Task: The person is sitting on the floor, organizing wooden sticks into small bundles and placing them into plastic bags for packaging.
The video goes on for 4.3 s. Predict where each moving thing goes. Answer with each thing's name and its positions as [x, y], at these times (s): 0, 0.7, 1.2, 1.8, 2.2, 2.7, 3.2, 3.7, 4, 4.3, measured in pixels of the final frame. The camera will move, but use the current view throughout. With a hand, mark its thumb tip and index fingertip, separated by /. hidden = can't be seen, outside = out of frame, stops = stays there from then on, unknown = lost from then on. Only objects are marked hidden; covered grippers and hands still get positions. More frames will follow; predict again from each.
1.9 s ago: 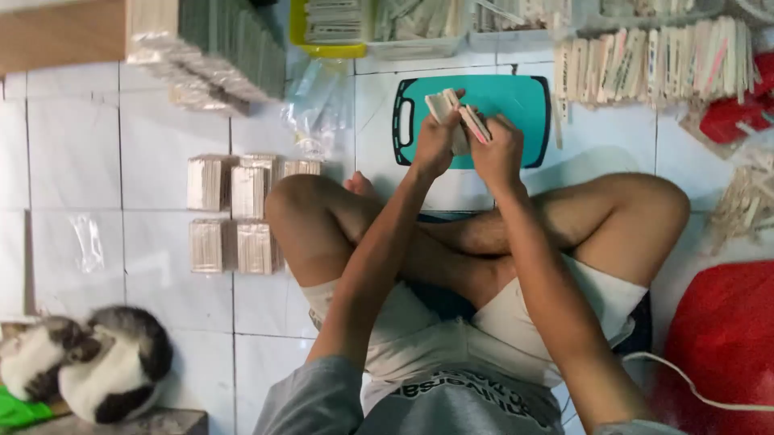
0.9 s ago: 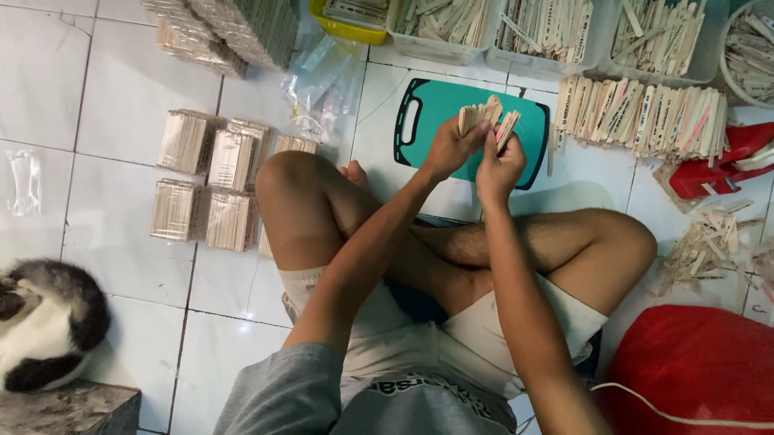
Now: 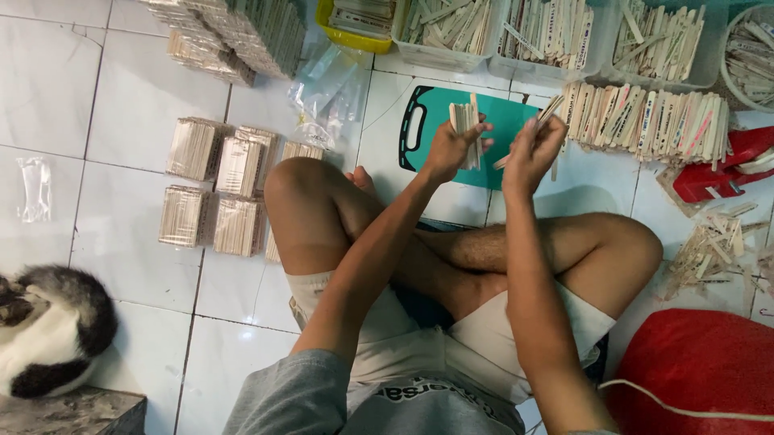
small handful of wooden sticks: [539, 123] [496, 121] [483, 131] [500, 127] [492, 133] [493, 134] [510, 132] [503, 129] stops
right hand: [537, 121]/[536, 120] [488, 127]/[488, 130] [477, 131]/[473, 134] [489, 130]/[488, 130] [478, 133]/[477, 132] [480, 132]/[477, 130] [480, 130]/[481, 128] [484, 131]/[478, 130] stops

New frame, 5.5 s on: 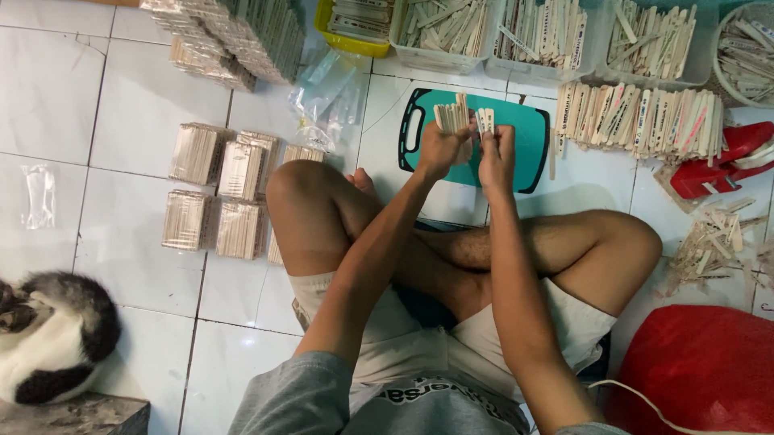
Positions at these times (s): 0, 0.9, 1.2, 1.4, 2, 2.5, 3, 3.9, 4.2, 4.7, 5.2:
bundle of wooden sticks: [453, 121] [451, 122] [455, 123] [467, 126] [481, 136] [473, 138] [461, 135] [468, 145] [466, 145] [470, 143] [479, 149]
small clear plastic bag: hidden hidden hidden hidden hidden hidden hidden hidden [326, 95] [438, 123] [429, 164]
left hand: [479, 125]/[474, 117] [479, 121]/[469, 121] [484, 125]/[473, 127] [490, 135]/[483, 135] [493, 164]/[496, 160] [490, 141]/[490, 131] [475, 132]/[473, 143] [329, 107]/[329, 96] [339, 99]/[337, 85] [412, 132]/[423, 110] [440, 143]/[443, 145]
right hand: [489, 130]/[486, 135] [474, 132]/[472, 128] [476, 141]/[477, 134] [495, 143]/[494, 136] [467, 122]/[472, 118] [509, 111]/[511, 98] [470, 159]/[472, 119] [458, 164]/[459, 133] [458, 165]/[459, 134] [467, 161]/[464, 136] [468, 164]/[473, 140]

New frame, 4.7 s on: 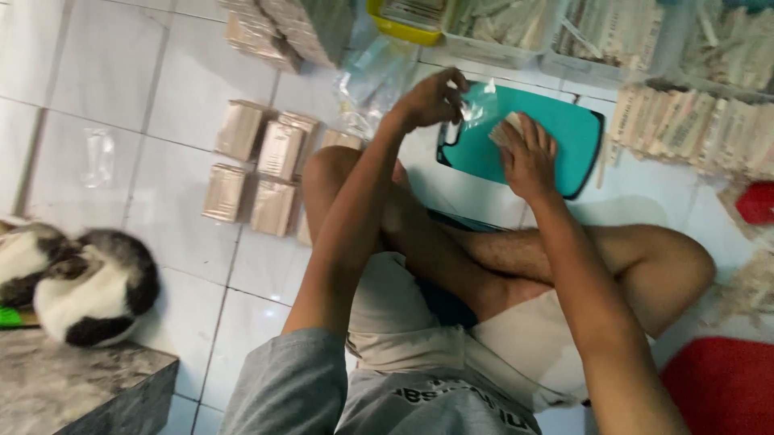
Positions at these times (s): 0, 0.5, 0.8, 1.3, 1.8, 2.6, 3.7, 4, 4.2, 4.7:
small clear plastic bag: [478, 106] [462, 149] [465, 153] [474, 156] [477, 155] [471, 160] stops
left hand: [449, 114]/[463, 92] [477, 127]/[480, 130] [478, 143]/[478, 136] [481, 149]/[478, 137] [488, 137]/[481, 142] [480, 155]/[470, 143] [480, 155]/[475, 143] [478, 158]/[474, 143] [482, 162]/[478, 145] [484, 133]/[482, 141]
right hand: [504, 149]/[503, 123] [504, 152]/[513, 127] [512, 154]/[525, 132] [510, 156]/[530, 143] [511, 157]/[529, 147] [506, 159]/[527, 150] [504, 159]/[522, 151] stops

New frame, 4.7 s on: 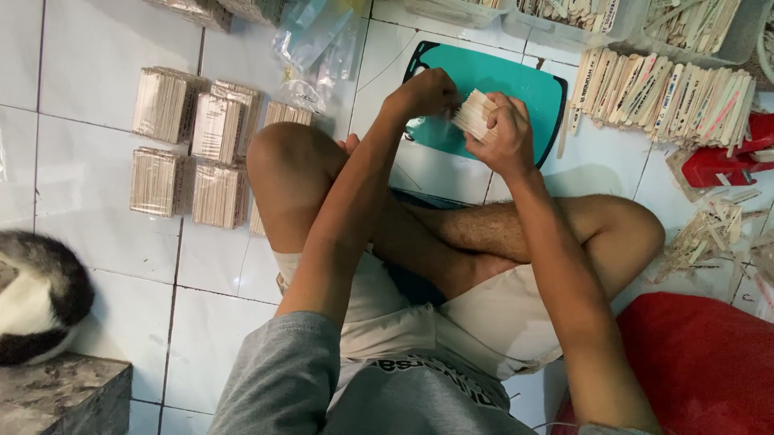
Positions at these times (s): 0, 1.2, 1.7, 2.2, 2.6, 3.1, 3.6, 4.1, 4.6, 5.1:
bundle of wooden sticks: [475, 115] [461, 127] [465, 120] [469, 122] [468, 118] [469, 117] [469, 117] [465, 113] [468, 102] [467, 102]
small clear plastic bag: [432, 127] [439, 129] [443, 118] [444, 115] [446, 111] [447, 110] [452, 111] [455, 111] [455, 100] [453, 99]
left hand: [451, 101]/[449, 108] [464, 117]/[461, 102] [429, 130]/[455, 94] [438, 136]/[462, 101] [447, 136]/[479, 91] [433, 126]/[453, 97] [447, 131]/[465, 96] [456, 126]/[475, 88] [487, 132]/[485, 77] [486, 138]/[472, 70]
right hand: [470, 132]/[491, 123] [458, 142]/[472, 123] [461, 142]/[473, 108] [477, 141]/[481, 103] [469, 138]/[486, 113] [476, 139]/[495, 119] [475, 135]/[485, 102] [476, 136]/[483, 99] [501, 116]/[500, 105] [525, 105]/[528, 97]

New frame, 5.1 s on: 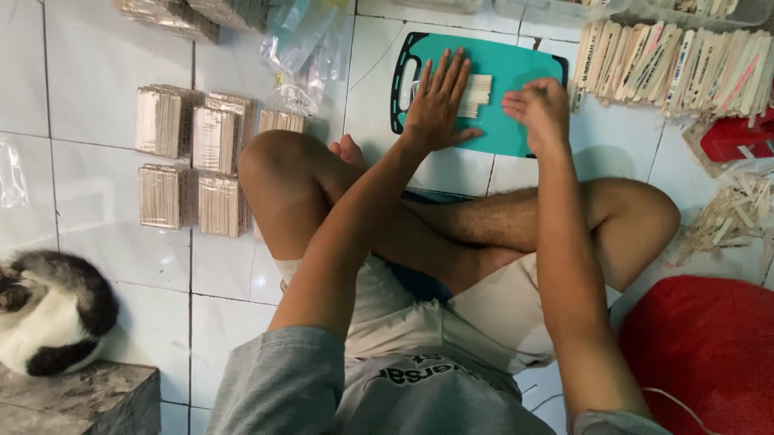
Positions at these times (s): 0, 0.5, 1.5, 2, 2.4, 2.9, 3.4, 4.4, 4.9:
bundle of wooden sticks: [463, 95] [441, 96] [442, 96] [433, 100] [433, 97] [446, 91] [444, 94] [449, 104] [453, 111]
small clear plastic bag: [447, 94] [443, 96] [445, 95] [442, 101] [442, 99] [454, 92] [450, 96] [454, 104] [459, 113]
left hand: [486, 132]/[466, 62] [491, 138]/[477, 69] [480, 130]/[464, 65] [484, 131]/[464, 62] [480, 132]/[473, 63] [468, 122]/[461, 67] [458, 104]/[466, 70] [471, 88]/[463, 44] [465, 90]/[466, 49]
right hand: [525, 94]/[527, 85] [490, 92]/[487, 82] [510, 81]/[510, 78] [490, 101]/[488, 88] [477, 104]/[488, 79] [484, 98]/[497, 80] [481, 100]/[495, 78] outside outside

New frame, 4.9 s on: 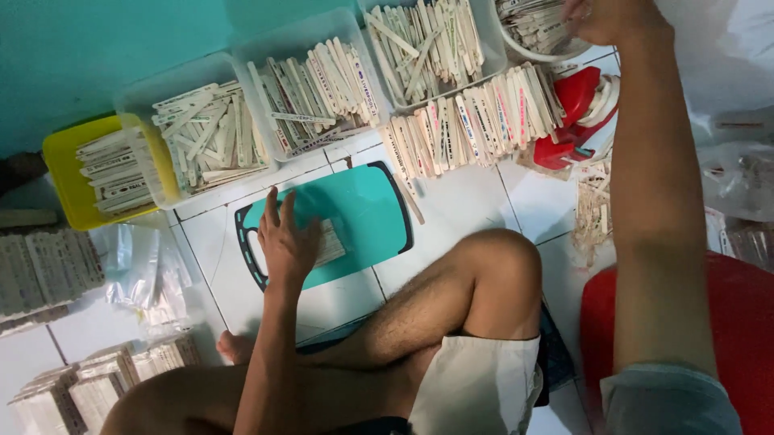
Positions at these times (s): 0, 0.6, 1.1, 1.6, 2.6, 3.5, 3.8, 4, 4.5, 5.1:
bundle of wooden sticks: [316, 245] [317, 246] [318, 247] [326, 244] [339, 221] [342, 217] stops
small clear plastic bag: [322, 243] [324, 243] [323, 245] [333, 241] [343, 220] [346, 216] stops
wooden stick with blue print: hidden [559, 16] [480, 66] [537, 37] [373, 216] [366, 234] [374, 232] [377, 230] [379, 227] [351, 244]
plain wooden stick: hidden hidden [509, 42] [579, 7] [380, 195] [380, 219] [382, 222] [408, 184] [397, 204] [377, 204]
left hand: [316, 222]/[293, 193] [313, 226]/[290, 196] [318, 226]/[297, 202] [320, 228]/[299, 203] [338, 236]/[345, 203] [344, 233]/[347, 200] [355, 232]/[348, 193] [355, 226]/[345, 193] [363, 226]/[344, 191] [376, 227]/[344, 188]
right hand: [577, 28]/[568, 18] outside [487, 60]/[496, 57] [559, 11]/[558, 10] [373, 210]/[372, 206] [382, 235]/[375, 228] [380, 242]/[375, 233] [401, 208]/[397, 201] [403, 222]/[399, 218] [366, 225]/[364, 219]

